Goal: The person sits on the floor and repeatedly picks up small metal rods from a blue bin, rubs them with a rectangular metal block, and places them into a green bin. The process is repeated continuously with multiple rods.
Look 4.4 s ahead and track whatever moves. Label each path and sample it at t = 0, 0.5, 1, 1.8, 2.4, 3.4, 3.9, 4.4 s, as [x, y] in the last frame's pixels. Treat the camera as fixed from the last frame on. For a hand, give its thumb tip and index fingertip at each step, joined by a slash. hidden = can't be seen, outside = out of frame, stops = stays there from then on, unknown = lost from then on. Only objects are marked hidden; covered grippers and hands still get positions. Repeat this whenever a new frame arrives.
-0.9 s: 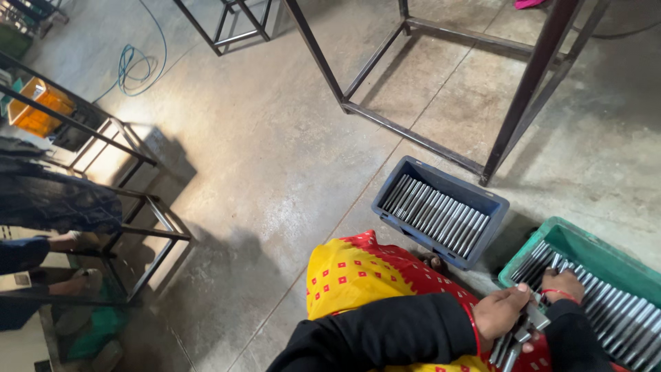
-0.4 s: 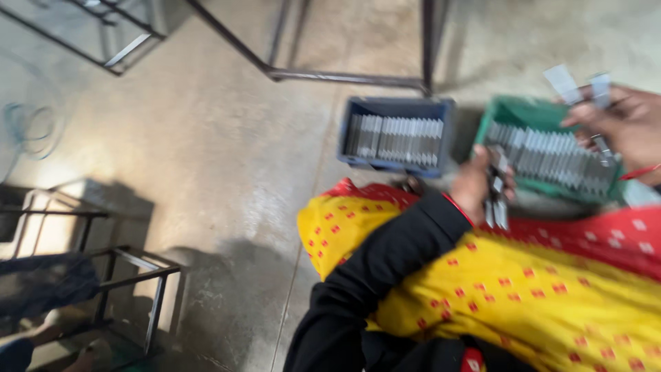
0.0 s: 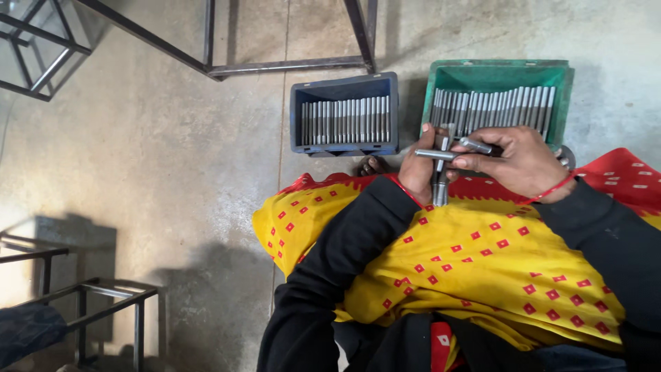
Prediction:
bunch of metal rods: [440, 184] [435, 173] [438, 176] [432, 180] [431, 168] [439, 180] [444, 188] [425, 160]
rectangular metal gauge block: [445, 138] [431, 135] [433, 130] [433, 137] [419, 147] [432, 150] [440, 168] [478, 138]
pair of metal rods: [454, 153] [485, 139] [446, 154] [452, 168] hidden hidden hidden hidden
small handful of metal rods: hidden hidden hidden hidden hidden [527, 94] [462, 147] [508, 111]
left hand: [425, 124]/[448, 137] [410, 118]/[438, 134] [407, 120]/[432, 133] [414, 117]/[436, 134] [399, 125]/[422, 140] [410, 129]/[429, 141] [422, 132]/[446, 143] [436, 132]/[439, 113]
right hand: [459, 161]/[457, 148] [457, 148]/[469, 138] [457, 159]/[445, 140] [441, 168]/[458, 155] [523, 90]/[505, 79] [525, 59]/[526, 65] [449, 165]/[449, 140] [488, 128]/[490, 121]

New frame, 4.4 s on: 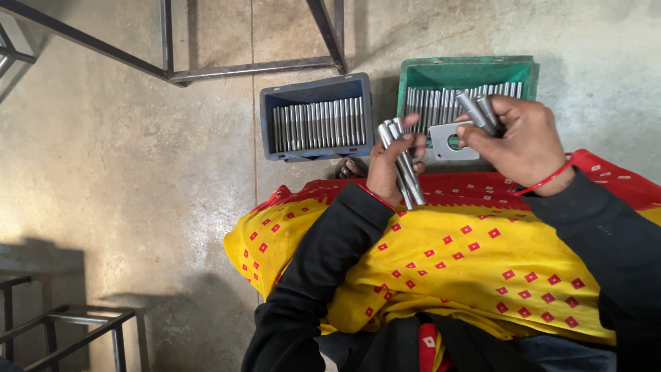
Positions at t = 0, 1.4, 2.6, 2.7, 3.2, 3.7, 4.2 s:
bunch of metal rods: [402, 163] [398, 172] [403, 173] [408, 175] [402, 176] [411, 188] [411, 183]
rectangular metal gauge block: [452, 142] [419, 150] [419, 153] [421, 147] [405, 140] [420, 150] [431, 146]
small handful of metal rods: [480, 114] [435, 150] [463, 126] [470, 107] [433, 140] [420, 161] [435, 158]
left hand: [411, 135]/[412, 115] [413, 136]/[423, 138] [404, 133]/[416, 143] [398, 133]/[417, 140] [388, 129]/[411, 137] [417, 141]/[429, 153] [417, 137]/[426, 149]
right hand: [462, 131]/[463, 124] [438, 157]/[434, 151] [436, 143]/[449, 139] [448, 126]/[453, 119] [442, 146]/[428, 126] [441, 165]/[434, 160] [432, 167]/[445, 157]

